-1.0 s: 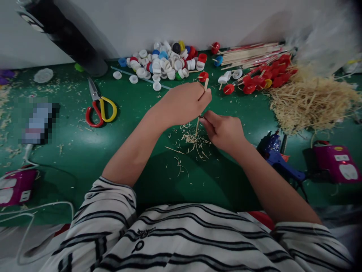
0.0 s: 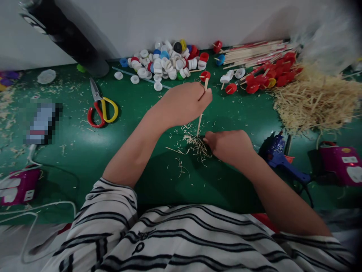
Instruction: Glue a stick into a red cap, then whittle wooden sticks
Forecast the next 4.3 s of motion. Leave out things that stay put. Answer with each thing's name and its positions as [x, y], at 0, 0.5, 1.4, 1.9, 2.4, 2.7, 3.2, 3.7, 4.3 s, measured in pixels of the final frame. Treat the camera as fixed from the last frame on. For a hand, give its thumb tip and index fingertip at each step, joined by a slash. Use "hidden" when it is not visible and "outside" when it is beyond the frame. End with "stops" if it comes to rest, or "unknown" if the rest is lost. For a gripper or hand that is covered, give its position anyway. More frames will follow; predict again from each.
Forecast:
thin wooden stick: [202, 109] [206, 110] [202, 108] [203, 107] [206, 104] [205, 101] [209, 97] [213, 98] [212, 100]
small black craft knife: [204, 141] [208, 120] [202, 137] [204, 127] [207, 118] [207, 116] [207, 130] [209, 120] [206, 128]
left hand: [211, 91]/[196, 106] [216, 91]/[200, 109] [213, 90]/[196, 105] [214, 88]/[195, 108] [222, 82]/[197, 104] [227, 77]/[200, 102] [233, 72]/[205, 103] [238, 75]/[207, 101] [238, 75]/[206, 101]
right hand: [208, 138]/[212, 142] [206, 119]/[208, 124] [203, 136]/[206, 140] [201, 127]/[208, 132] [205, 118]/[208, 123] [207, 117]/[211, 121] [210, 128]/[212, 132] [211, 122]/[214, 126] [208, 128]/[210, 130]

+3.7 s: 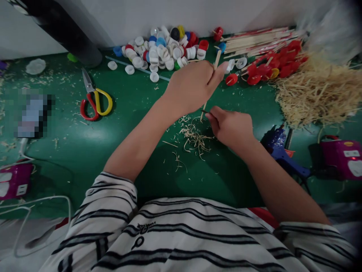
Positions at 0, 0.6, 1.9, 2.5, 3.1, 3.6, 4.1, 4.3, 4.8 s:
thin wooden stick: [210, 87] [209, 88] [207, 88] [208, 88] [216, 96] [214, 92] [206, 87] stops
small black craft knife: [208, 113] [204, 122] [205, 121] [206, 123] [209, 128] [219, 127] [213, 122] [215, 121] [218, 121]
left hand: [238, 59]/[204, 90] [238, 59]/[203, 90] [236, 61]/[200, 89] [231, 60]/[200, 91] [243, 73]/[210, 99] [243, 63]/[211, 96] [230, 58]/[208, 97] [229, 63]/[210, 95] [230, 64]/[211, 95]
right hand: [209, 114]/[212, 119] [206, 121]/[208, 124] [208, 121]/[209, 123] [211, 124]/[209, 127] [213, 127]/[214, 132] [222, 130]/[219, 124] [218, 127]/[205, 118] [218, 126]/[205, 115] [220, 124]/[208, 112]

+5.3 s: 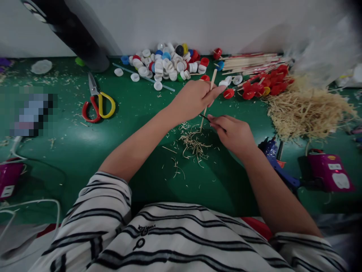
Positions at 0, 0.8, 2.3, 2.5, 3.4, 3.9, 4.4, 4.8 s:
small black craft knife: [210, 119] [207, 128] [207, 120] [207, 123] [207, 133] [208, 124] [208, 125] [209, 128]
left hand: [232, 82]/[208, 108] [233, 79]/[206, 108] [232, 79]/[202, 99] [231, 79]/[201, 100] [237, 83]/[207, 104] [238, 83]/[207, 104] [237, 84]/[208, 105] [236, 82]/[212, 105]
right hand: [213, 124]/[206, 123] [212, 129]/[204, 125] [212, 123]/[206, 124] [212, 126]/[207, 128] [214, 134]/[208, 133] [213, 129]/[210, 131] stops

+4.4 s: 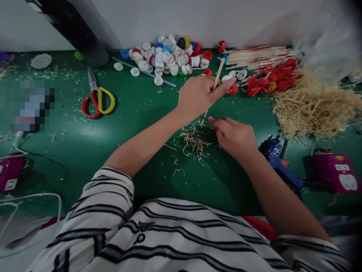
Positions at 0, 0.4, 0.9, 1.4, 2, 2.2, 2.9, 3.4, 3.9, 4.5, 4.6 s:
small black craft knife: [209, 122] [210, 125] [210, 128] [206, 125] [207, 127] [207, 125] [209, 125] [209, 127] [207, 130] [208, 130] [209, 133]
left hand: [241, 77]/[209, 100] [240, 75]/[214, 101] [240, 80]/[210, 98] [233, 85]/[211, 103] [228, 83]/[210, 104] [233, 81]/[210, 105] [231, 81]/[210, 105] [226, 84]/[210, 105] [224, 85]/[208, 106] [233, 84]/[205, 105] [230, 85]/[205, 104]
right hand: [214, 124]/[210, 125] [215, 126]/[210, 126] [216, 131]/[208, 125] [213, 130]/[206, 124] [213, 130]/[208, 129] [212, 128]/[209, 128] [215, 129]/[209, 124] [215, 131]/[208, 125] [213, 135]/[207, 128] [216, 135]/[208, 129] [218, 135]/[210, 130]

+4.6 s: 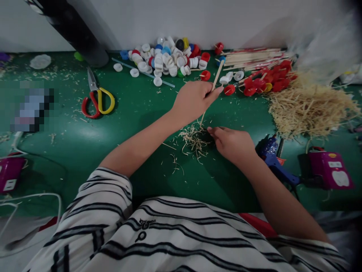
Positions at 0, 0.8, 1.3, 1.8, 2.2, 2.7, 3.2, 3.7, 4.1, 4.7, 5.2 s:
small black craft knife: [208, 132] [220, 130] [210, 122] [205, 130] [208, 122] [205, 130] [213, 114] [211, 114] [209, 116] [207, 128] [207, 128]
left hand: [227, 85]/[204, 103] [223, 85]/[209, 105] [226, 86]/[209, 107] [225, 86]/[208, 107] [224, 87]/[209, 106] [222, 89]/[208, 106] [224, 90]/[204, 105] [231, 82]/[211, 100] [228, 82]/[209, 100] [231, 82]/[210, 102] [229, 83]/[210, 104]
right hand: [216, 134]/[209, 130] [218, 129]/[211, 126] [213, 123]/[208, 126] [210, 131]/[204, 130] [212, 125]/[207, 125] [211, 131]/[205, 130] [214, 117]/[211, 120] [214, 116]/[213, 122] [212, 119]/[210, 123] [212, 132]/[206, 128] [212, 130]/[206, 128]

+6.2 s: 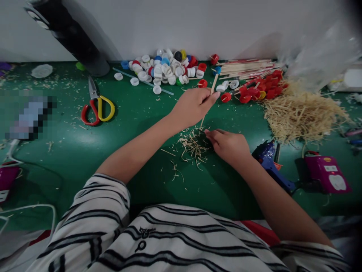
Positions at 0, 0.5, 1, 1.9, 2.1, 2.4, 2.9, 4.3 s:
small black craft knife: [206, 134] [208, 123] [206, 132] [207, 128] [206, 132] [206, 135] [208, 128] [221, 138]
left hand: [225, 89]/[206, 110] [228, 92]/[204, 111] [223, 93]/[205, 111] [224, 93]/[202, 110] [223, 92]/[200, 109] [223, 94]/[202, 111] [225, 95]/[201, 111] [220, 99]/[201, 116]
right hand: [210, 137]/[205, 133] [210, 126]/[208, 129] [208, 135]/[204, 132] [209, 129]/[207, 132] [209, 134]/[206, 133] [211, 139]/[205, 137] [209, 130]/[208, 134] [220, 140]/[214, 138]

